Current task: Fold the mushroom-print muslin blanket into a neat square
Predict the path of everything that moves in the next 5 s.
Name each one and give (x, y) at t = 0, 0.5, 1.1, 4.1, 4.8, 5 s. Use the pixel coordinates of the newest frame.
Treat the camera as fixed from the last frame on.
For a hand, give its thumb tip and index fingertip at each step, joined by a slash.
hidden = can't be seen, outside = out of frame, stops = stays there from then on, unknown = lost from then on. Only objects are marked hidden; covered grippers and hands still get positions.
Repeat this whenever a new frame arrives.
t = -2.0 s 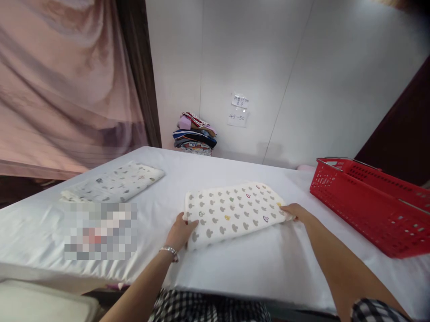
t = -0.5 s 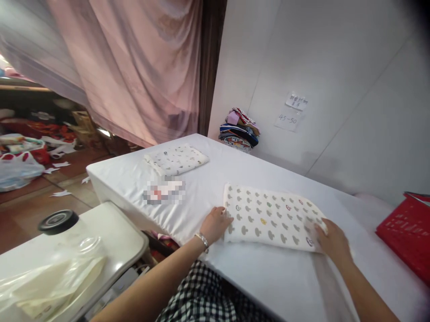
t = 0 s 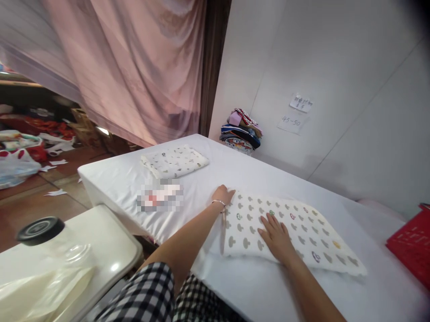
white mushroom-print muslin blanket: (286, 232) (285, 231) (283, 230) (299, 230) (301, 235) (301, 236)
left hand: (234, 191)/(227, 191) (230, 188)/(226, 189) (236, 211)/(230, 212) (312, 240)/(307, 226) (297, 224)/(293, 214) (300, 226)/(295, 216)

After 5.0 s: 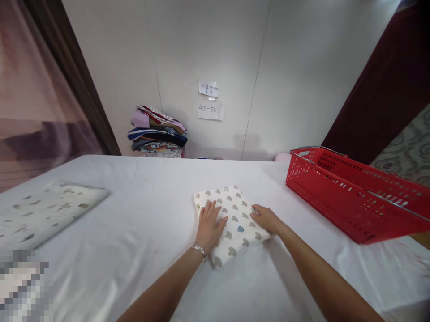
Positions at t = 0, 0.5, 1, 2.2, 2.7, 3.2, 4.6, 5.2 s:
white mushroom-print muslin blanket: (231, 224) (227, 222) (231, 220) (231, 222) (234, 222) (195, 221) (193, 220) (189, 224)
left hand: (225, 218)/(222, 209) (222, 219)/(221, 212) (226, 223)/(223, 214) (218, 218)/(217, 209) (211, 203)/(206, 201) (182, 206)/(178, 197) (198, 256)/(204, 240) (146, 265)/(159, 239)
right hand: (252, 214)/(251, 210) (243, 202)/(246, 204) (247, 202)/(250, 203) (232, 202)/(233, 193) (247, 207)/(252, 197) (221, 220)/(227, 208) (223, 201)/(224, 200) (226, 227)/(225, 218)

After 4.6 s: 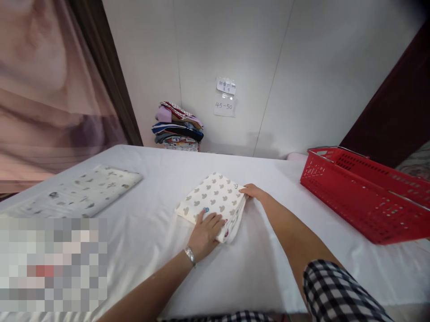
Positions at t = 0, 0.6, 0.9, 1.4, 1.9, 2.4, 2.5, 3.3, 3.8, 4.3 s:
left hand: (220, 234)/(226, 221) (179, 236)/(188, 216) (183, 232)/(186, 218) (186, 232)/(188, 219) (186, 225)/(190, 215) (191, 228)/(186, 237) (193, 226)/(189, 234) (182, 231)/(182, 226) (187, 225)/(184, 224) (187, 227)/(184, 223)
right hand: (240, 191)/(240, 191) (245, 213)/(244, 206) (235, 221)/(227, 215) (233, 223)/(225, 215) (199, 228)/(196, 213) (204, 214)/(202, 208) (204, 214)/(202, 207) (199, 230)/(186, 227) (200, 232)/(189, 225) (216, 235)/(209, 220)

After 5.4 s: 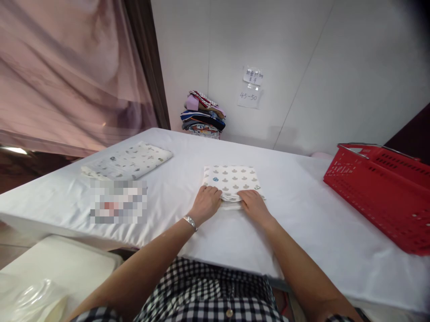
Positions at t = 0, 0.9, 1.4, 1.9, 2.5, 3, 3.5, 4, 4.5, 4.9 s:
left hand: (220, 198)/(222, 197) (218, 206)/(224, 201) (218, 207)/(222, 200) (216, 207)/(220, 204) (216, 207)/(220, 205) (216, 192)/(218, 188) (212, 184)/(210, 178) (211, 166)/(206, 165) (220, 172)/(213, 164) (225, 184)/(221, 175)
right hand: (245, 200)/(236, 194) (246, 205)/(235, 199) (267, 195)/(266, 192) (263, 193)/(264, 188) (260, 195)/(261, 191) (244, 183)/(243, 174) (235, 191)/(238, 183) (236, 192)/(238, 183) (235, 191)/(237, 183) (236, 174)/(239, 166)

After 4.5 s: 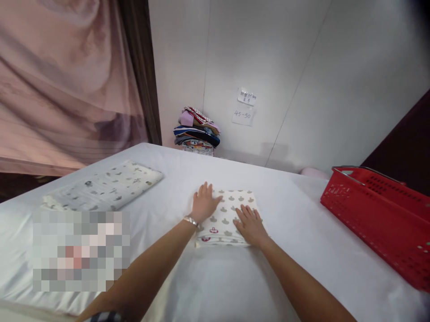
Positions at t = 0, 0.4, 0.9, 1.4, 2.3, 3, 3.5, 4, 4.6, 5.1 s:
white mushroom-print muslin blanket: (227, 217) (230, 218) (231, 216) (234, 216) (231, 213) (217, 210) (217, 205) stops
left hand: (219, 199)/(211, 189) (224, 213)/(219, 201) (225, 213)/(220, 201) (224, 212)/(219, 201) (210, 201)/(204, 199) (181, 206)/(182, 206) (185, 217)/(193, 209) (189, 215)/(194, 212) (188, 218)/(195, 213) (194, 217)/(198, 216)
right hand: (236, 222)/(237, 210) (236, 200)/(238, 190) (238, 200)/(241, 191) (257, 214)/(263, 206) (253, 212)/(258, 205) (246, 219)/(252, 213) (223, 227)/(221, 224) (220, 222)/(216, 223) stops

